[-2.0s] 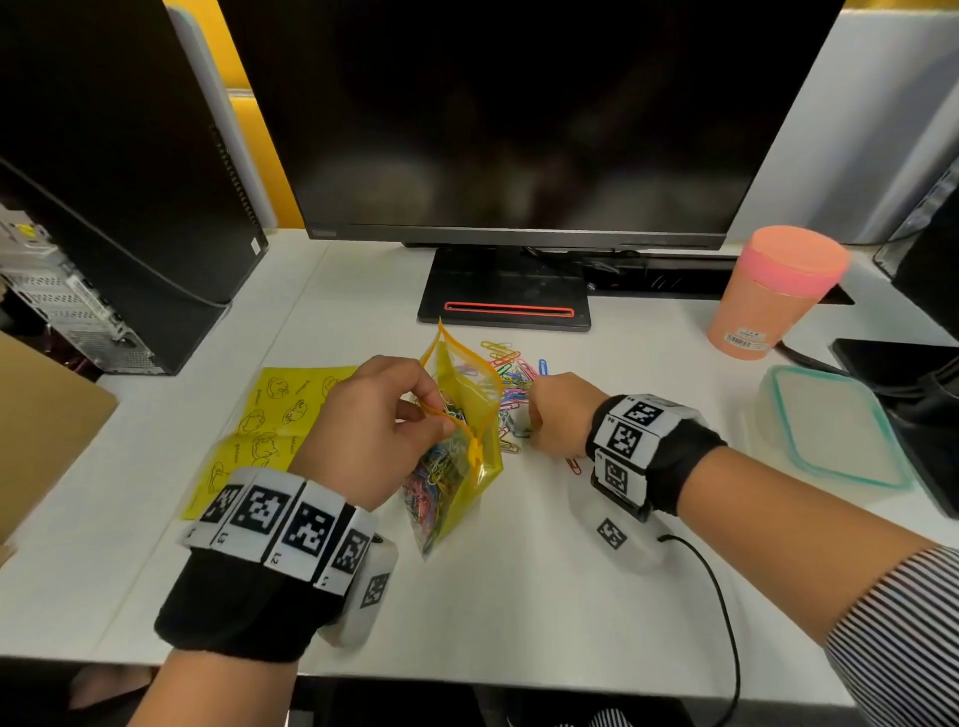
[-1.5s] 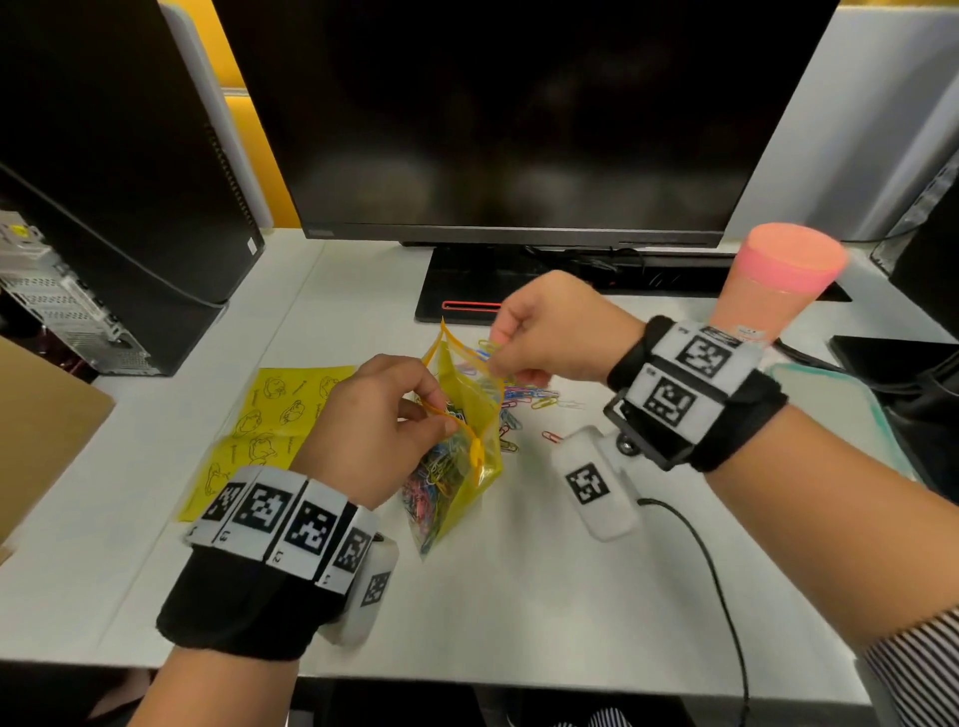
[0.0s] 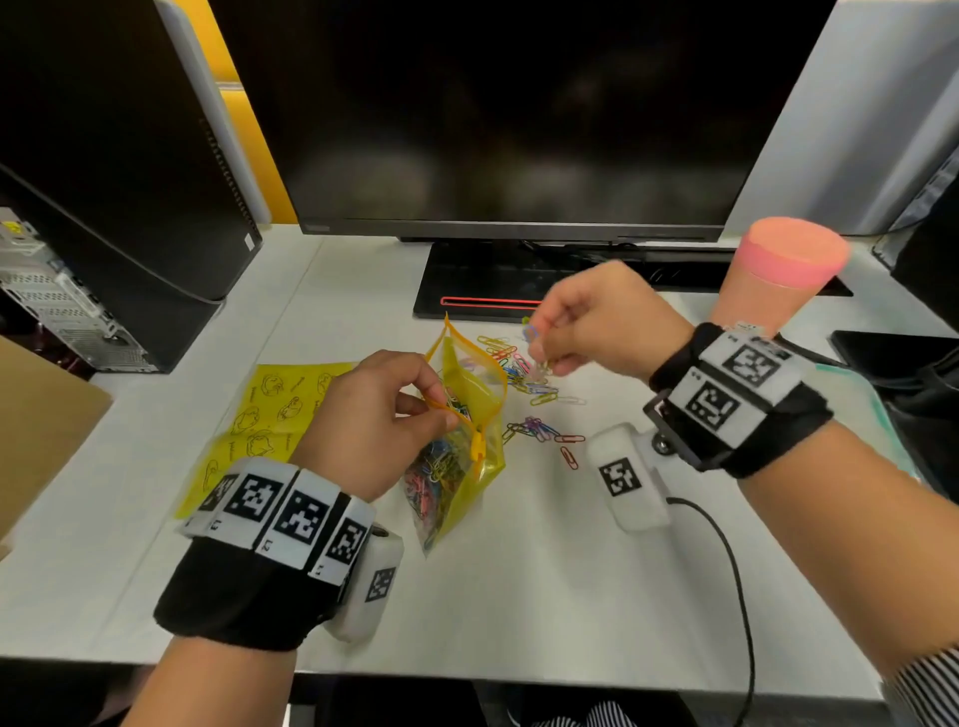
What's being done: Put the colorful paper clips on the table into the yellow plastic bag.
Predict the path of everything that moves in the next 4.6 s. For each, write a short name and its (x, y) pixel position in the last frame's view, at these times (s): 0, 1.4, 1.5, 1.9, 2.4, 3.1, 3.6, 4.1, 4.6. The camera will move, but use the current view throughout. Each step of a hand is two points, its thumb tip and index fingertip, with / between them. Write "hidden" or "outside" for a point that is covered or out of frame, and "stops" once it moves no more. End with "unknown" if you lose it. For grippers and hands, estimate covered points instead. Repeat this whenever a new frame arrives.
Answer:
bunch of colorful paper clips: (532, 375) (561, 449) (563, 441) (543, 443) (547, 428) (537, 423) (542, 428) (548, 441) (563, 441)
left hand: (455, 417)/(443, 406) (427, 407)/(412, 400) (436, 412)/(421, 403) (449, 416)/(434, 407) (461, 415)/(449, 404) stops
right hand: (537, 355)/(535, 345) (556, 434)/(534, 426) (572, 455)/(544, 407) (567, 449)/(535, 428) (568, 425)/(558, 420) (574, 384)/(568, 366) (557, 408)/(556, 415) (556, 456)/(528, 444) (570, 466)/(561, 421)

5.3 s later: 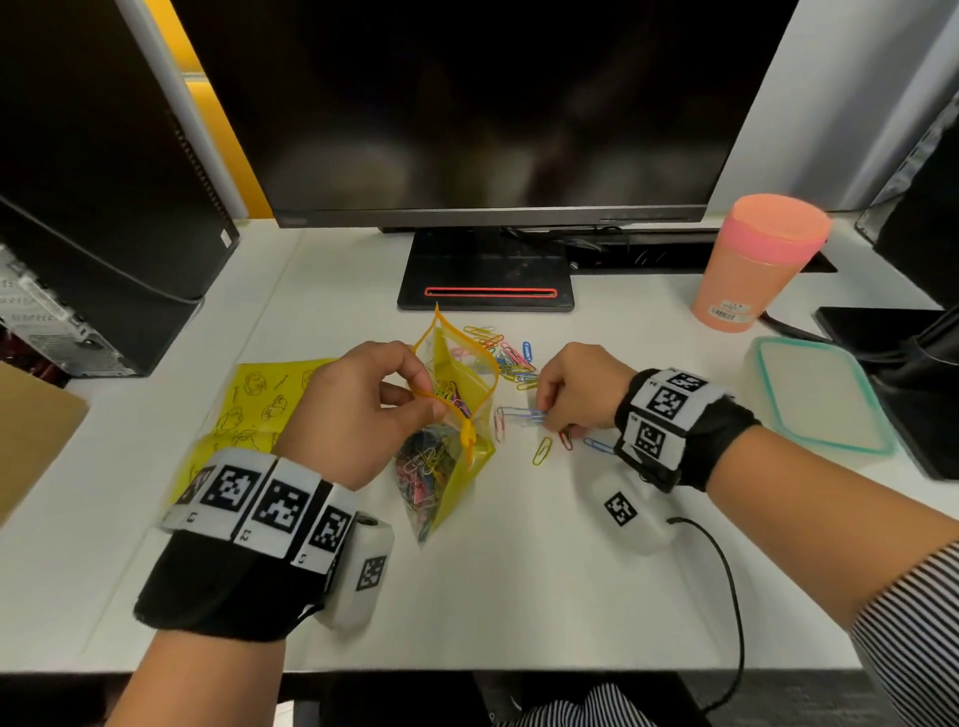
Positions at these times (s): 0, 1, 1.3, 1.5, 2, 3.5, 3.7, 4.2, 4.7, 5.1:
yellow plastic zip bag: (445, 427) (444, 423) (440, 425) (443, 424) (441, 429) (430, 427) stops
bunch of colorful paper clips: (536, 417) (548, 430) (529, 424) (523, 414) (529, 418) (479, 361) stops
left hand: (445, 400)/(430, 392) (441, 399)/(426, 391) (437, 401)/(422, 392) (443, 399)/(427, 391) (443, 400)/(428, 393) (425, 397)/(410, 390) (424, 398)/(408, 389) (418, 400)/(401, 390) (417, 401)/(400, 392) (428, 397)/(412, 390)
right hand: (556, 421)/(546, 419) (572, 417)/(568, 409) (514, 449)/(557, 424) (534, 417)/(545, 421) (542, 401)/(534, 403) (519, 415)/(514, 413) (514, 418)/(512, 416) (484, 422)/(478, 427) (486, 427)/(477, 419) (457, 332)/(450, 321)

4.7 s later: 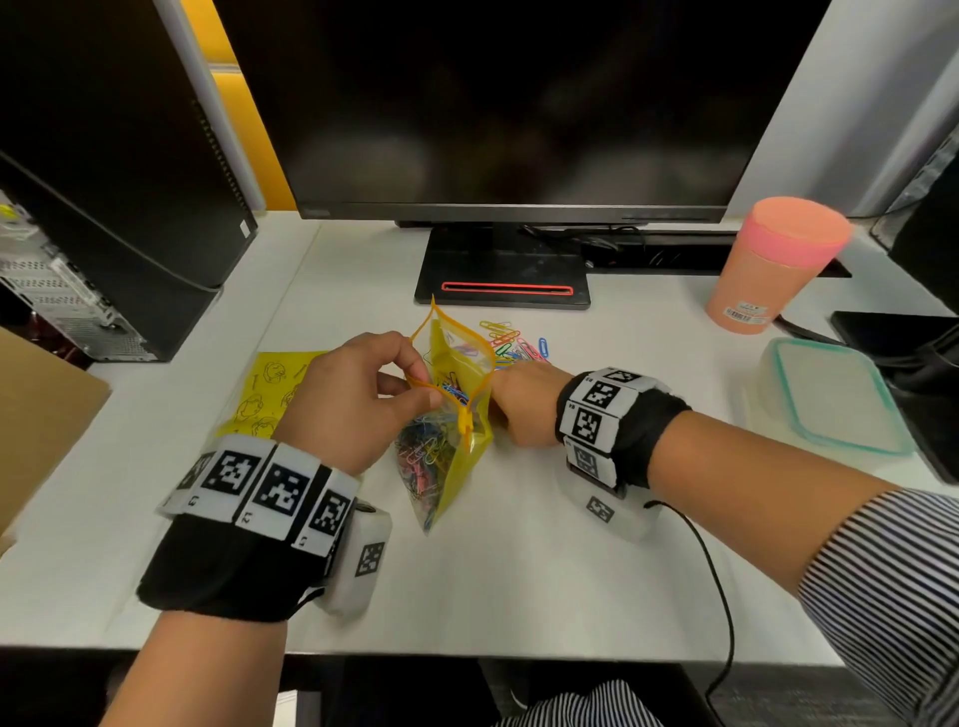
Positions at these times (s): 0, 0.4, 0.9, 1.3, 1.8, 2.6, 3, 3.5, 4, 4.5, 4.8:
right hand: (504, 420)/(495, 412) (482, 324)/(476, 313) (571, 449)/(531, 410) (552, 405)/(532, 402) (546, 388)/(543, 372) (558, 410)/(562, 400) (553, 407)/(561, 392) (529, 411)/(538, 408) (516, 408)/(515, 391) (504, 417)/(503, 391) (496, 434)/(497, 408)

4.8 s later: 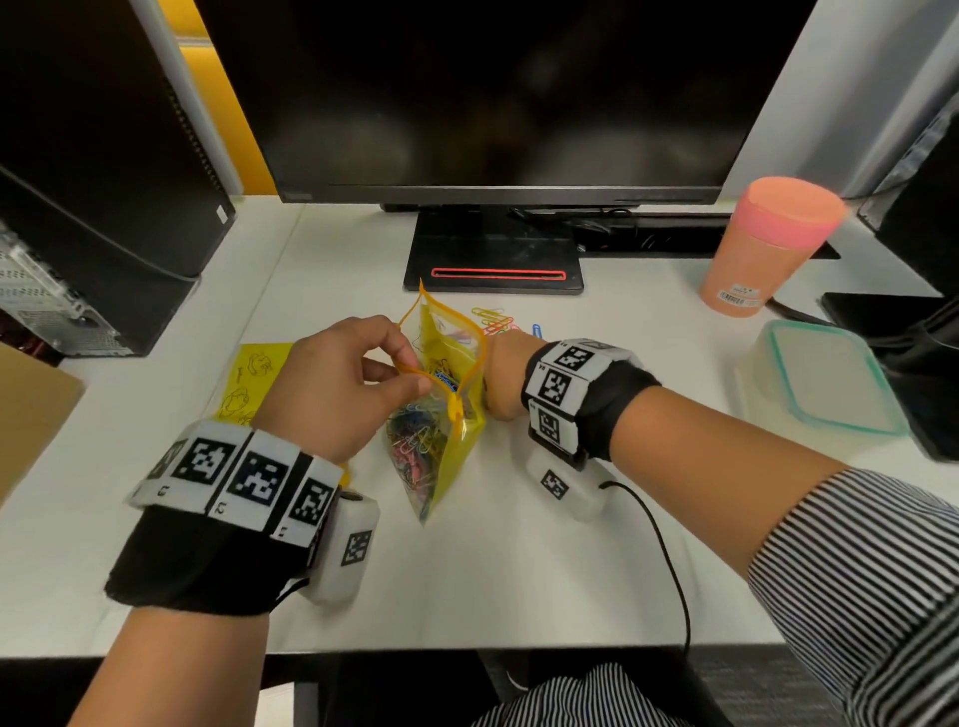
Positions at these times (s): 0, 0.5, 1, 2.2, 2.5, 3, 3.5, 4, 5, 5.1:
yellow plastic zip bag: (437, 403) (442, 410) (422, 398) (434, 398) (399, 404) (403, 405) (411, 407) (440, 407) (455, 414) (456, 413)
bunch of colorful paper clips: (499, 322) (499, 322) (500, 330) (496, 349) (479, 354) (501, 392) (540, 409) (539, 415) (556, 398) (551, 396)
left hand: (429, 376)/(416, 366) (444, 376)/(428, 367) (416, 370)/(400, 363) (423, 374)/(408, 367) (383, 384)/(366, 377) (391, 382)/(378, 375) (401, 386)/(387, 378) (437, 385)/(422, 377) (459, 390)/(443, 378) (460, 387)/(445, 377)
right hand: (490, 423)/(490, 396) (458, 349)/(455, 331) (517, 370)/(513, 316) (474, 271)/(472, 272) (456, 322)/(455, 307) (503, 374)/(473, 376) (524, 322)/(481, 304) (541, 407)/(540, 385) (547, 344)/(541, 339) (516, 327)/(504, 329)

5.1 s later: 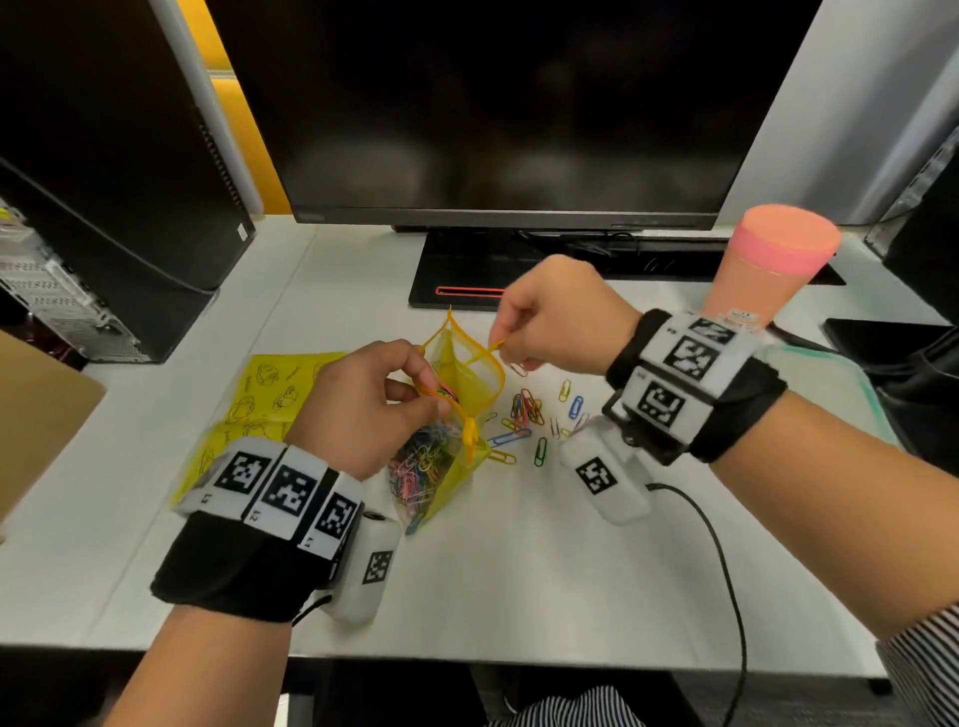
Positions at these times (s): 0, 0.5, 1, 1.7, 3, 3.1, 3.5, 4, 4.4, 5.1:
yellow plastic zip bag: (445, 426) (430, 421) (428, 418) (430, 430) (413, 418) (416, 419) (418, 421) (424, 423) (427, 428) (435, 424)
bunch of colorful paper clips: (530, 412) (529, 427) (509, 426) (449, 370) (543, 442) (540, 440) (509, 430) (516, 411) (436, 364) (539, 422)
left hand: (450, 401)/(435, 391) (424, 396)/(409, 386) (422, 394)/(407, 384) (439, 395)/(424, 384) (401, 393)/(391, 383) (408, 393)/(395, 384) (411, 396)/(398, 385) (419, 398)/(408, 387) (429, 398)/(416, 387) (430, 396)/(418, 387)
right hand: (506, 345)/(495, 346) (526, 413)/(563, 385) (511, 405)/(502, 398) (452, 363)/(431, 352) (586, 457)/(544, 402) (560, 459)/(528, 401) (522, 426)/(512, 418) (527, 409)/(526, 405) (440, 368)/(434, 355) (565, 433)/(561, 440)

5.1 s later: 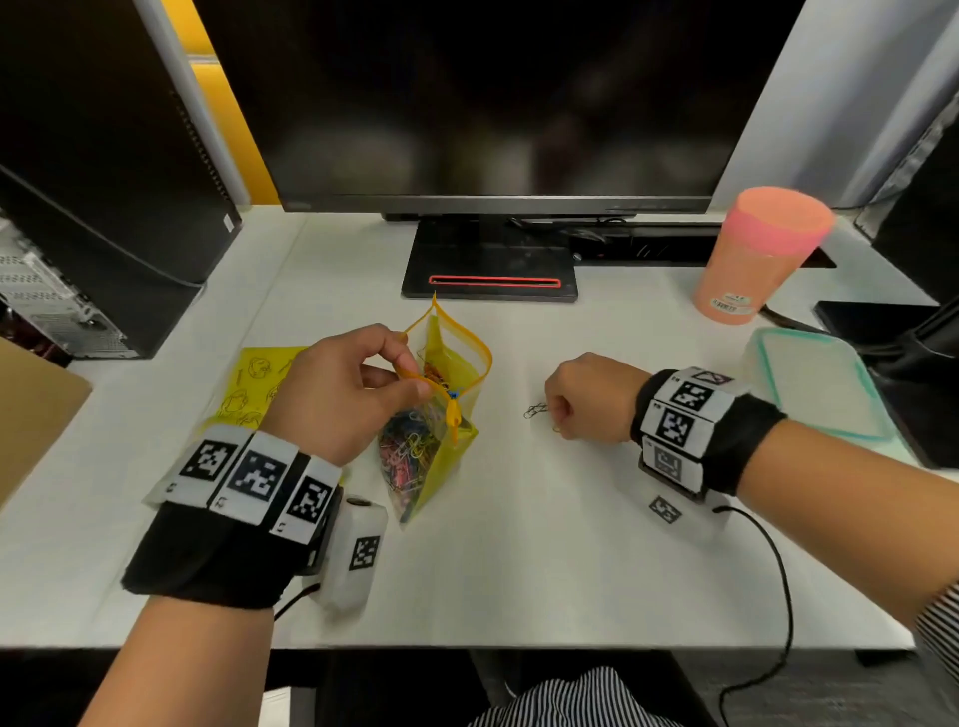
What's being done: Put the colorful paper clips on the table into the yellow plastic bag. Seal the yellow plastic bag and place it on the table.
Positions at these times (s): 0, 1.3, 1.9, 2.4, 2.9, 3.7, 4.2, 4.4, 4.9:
yellow plastic zip bag: (433, 412) (433, 415) (435, 414) (433, 418) (431, 416) (421, 395) (463, 410) (486, 412) (530, 379)
left hand: (428, 384)/(416, 375) (430, 387)/(417, 377) (436, 387)/(421, 379) (434, 387)/(421, 378) (429, 385)/(416, 376) (413, 355)/(398, 347) (489, 364)/(474, 336) (533, 351)/(526, 347) (484, 320)/(474, 330)
right hand: (563, 419)/(559, 426) (540, 403)/(524, 402) (551, 415)/(529, 406) (543, 437)/(518, 402) (553, 360)/(527, 373) (428, 353)/(491, 365) (510, 362)/(515, 362) (527, 353)/(534, 357) (604, 328)/(614, 334)

